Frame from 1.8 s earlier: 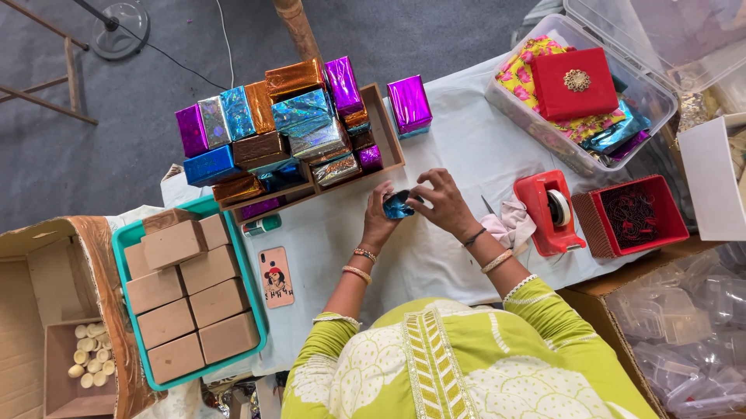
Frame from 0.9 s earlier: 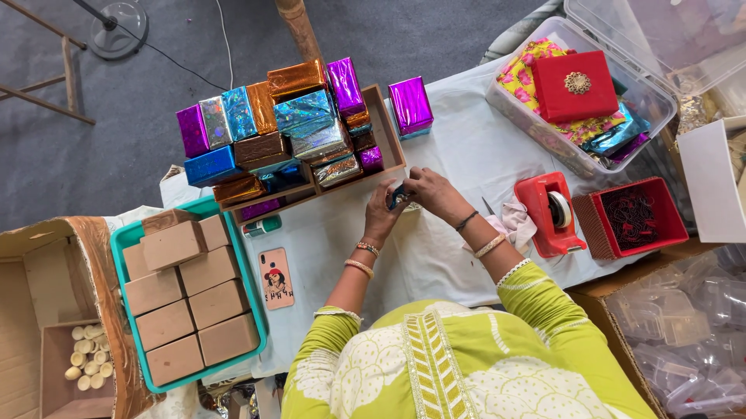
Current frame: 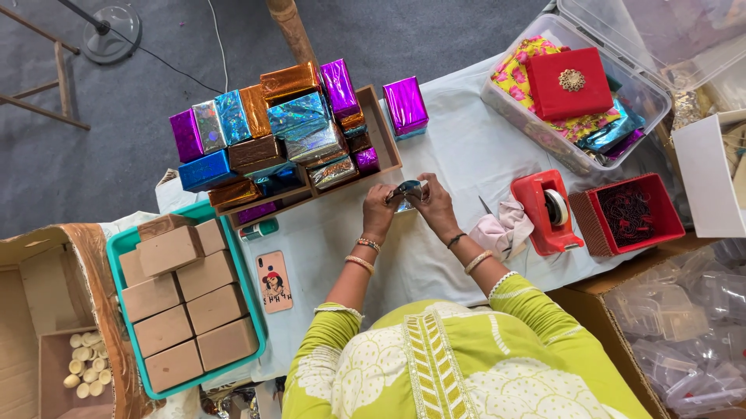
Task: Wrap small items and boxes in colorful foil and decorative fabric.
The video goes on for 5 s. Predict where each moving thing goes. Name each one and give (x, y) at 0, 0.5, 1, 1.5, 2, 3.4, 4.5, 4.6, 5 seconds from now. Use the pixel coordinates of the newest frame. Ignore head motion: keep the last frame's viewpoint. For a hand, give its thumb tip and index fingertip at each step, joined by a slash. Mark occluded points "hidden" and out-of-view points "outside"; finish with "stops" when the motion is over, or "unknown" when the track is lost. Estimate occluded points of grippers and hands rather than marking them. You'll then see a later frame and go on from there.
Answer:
left hand: (404, 195)/(398, 190) (403, 191)/(397, 193) (404, 191)/(396, 192) (395, 189)/(393, 189) (396, 202)/(396, 194) (391, 205)/(388, 201) (395, 211)/(398, 196) stops
right hand: (409, 197)/(420, 178) (423, 188)/(431, 177) (419, 180)/(426, 172) (409, 213)/(398, 199) (408, 212)/(399, 201) (404, 207)/(397, 199) (408, 188)/(415, 181) (409, 185)/(415, 182) (412, 191)/(421, 177)

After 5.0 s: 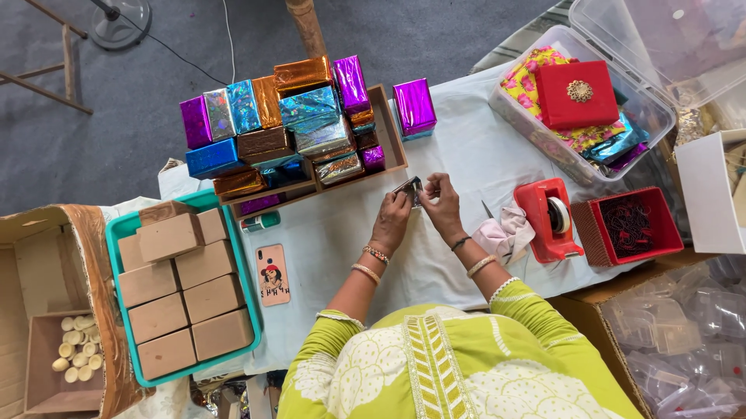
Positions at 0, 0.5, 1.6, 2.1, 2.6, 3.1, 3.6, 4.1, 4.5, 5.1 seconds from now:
right hand: (419, 191)/(429, 178) (413, 201)/(417, 188) (415, 197)/(414, 184) (409, 172)/(406, 169) (396, 185)/(398, 175) (403, 182)/(403, 178) (402, 191)/(400, 188) (405, 194)/(395, 186) (424, 171)/(427, 171) (417, 190)/(421, 186)

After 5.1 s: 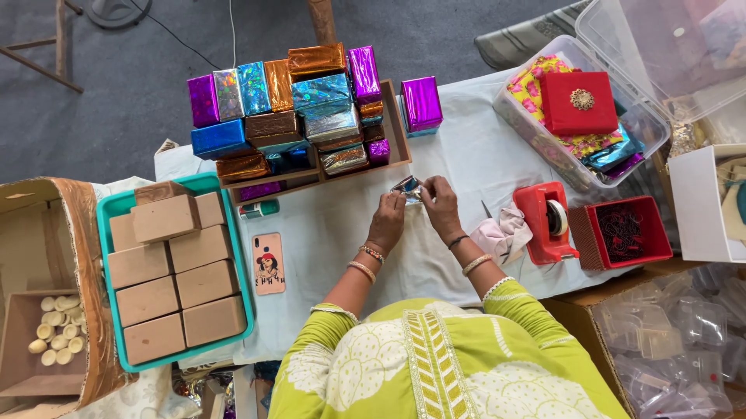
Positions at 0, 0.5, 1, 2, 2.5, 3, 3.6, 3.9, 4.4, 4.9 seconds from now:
left hand: (398, 208)/(403, 197) (398, 210)/(403, 197) (399, 210)/(405, 196) (400, 210)/(409, 193) (402, 209)/(411, 192) (399, 209)/(401, 179) (410, 184)/(405, 181) (406, 187)/(402, 186) (400, 195)/(398, 188) (399, 194)/(398, 190)
right hand: (422, 188)/(426, 185) (426, 190)/(429, 186) (427, 182)/(430, 172) (421, 192)/(425, 179) (414, 198)/(421, 185) (414, 202)/(412, 186) (415, 201)/(410, 189) (415, 201)/(410, 187) (415, 201)/(414, 185) (420, 193)/(423, 179)

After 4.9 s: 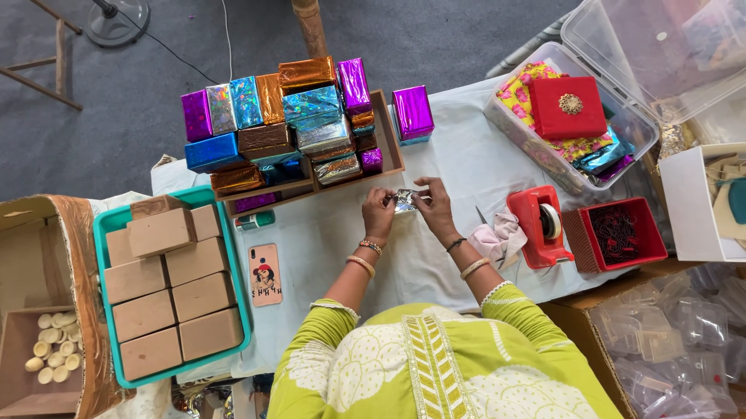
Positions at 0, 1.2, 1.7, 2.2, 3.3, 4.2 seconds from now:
left hand: (394, 198)/(393, 194) (394, 198)/(397, 192) (398, 201)/(397, 196) (396, 205)/(397, 202) (389, 219)/(391, 199) (403, 214)/(403, 202)
right hand: (415, 196)/(418, 182) (411, 193)/(407, 192) (406, 197)/(409, 185) (409, 205)/(411, 203) (407, 213)/(406, 203) (402, 267)/(394, 268)

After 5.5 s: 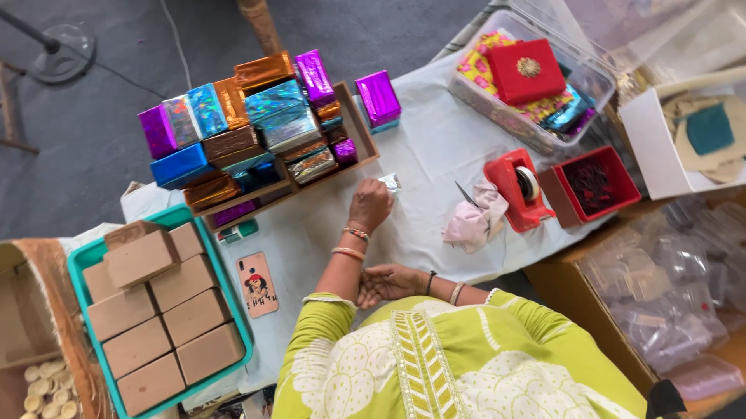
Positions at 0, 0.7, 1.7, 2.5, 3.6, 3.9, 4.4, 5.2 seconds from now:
silver holographic foil-wrapped box: (388, 185) (400, 182) (398, 183) (388, 182) (380, 183) (383, 184) (391, 189) (419, 147)
left hand: (390, 195)/(384, 195) (386, 204)/(386, 186) (384, 205)/(386, 187) (382, 207)/(384, 188) (380, 208)/(383, 191) (380, 206)/(383, 190) (384, 204)/(380, 183) (391, 239)/(404, 221)
right hand: (368, 269)/(358, 289) (551, 207)/(554, 206) (554, 223)/(566, 217) (453, 212)/(456, 212) (388, 187)/(401, 178) (391, 189)/(399, 173) (401, 195)/(405, 180) (439, 168)/(431, 171)

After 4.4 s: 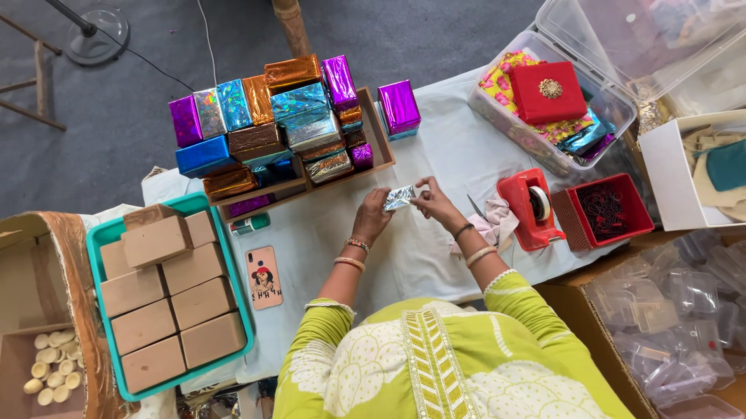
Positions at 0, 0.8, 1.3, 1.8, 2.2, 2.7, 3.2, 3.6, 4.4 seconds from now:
silver holographic foil-wrapped box: (401, 198) (432, 157) (408, 100) stops
pale pink cloth: (492, 223) (492, 223) (492, 223) (492, 223) (492, 223) (492, 223) (476, 227) (486, 235) (452, 251)
plain brown cardboard box: (199, 301) (199, 301) (199, 301) (199, 301) (199, 301) (199, 301) (199, 301) (199, 303) (220, 302)
left hand: (392, 210)/(390, 189) (397, 246)/(411, 230) (383, 278)/(390, 261) (385, 281)/(393, 264) (379, 293)/(385, 278) (348, 300)/(350, 294) (223, 297)/(188, 300) (249, 296)/(199, 292) (227, 294)/(189, 309)
right hand: (410, 203)/(416, 188) (451, 178)/(442, 181) (423, 118)/(418, 117) (421, 120)/(415, 118) (439, 128)/(436, 125) (455, 269)/(449, 249) (479, 250)/(481, 230) (493, 249)/(509, 222) (456, 265)/(458, 244)

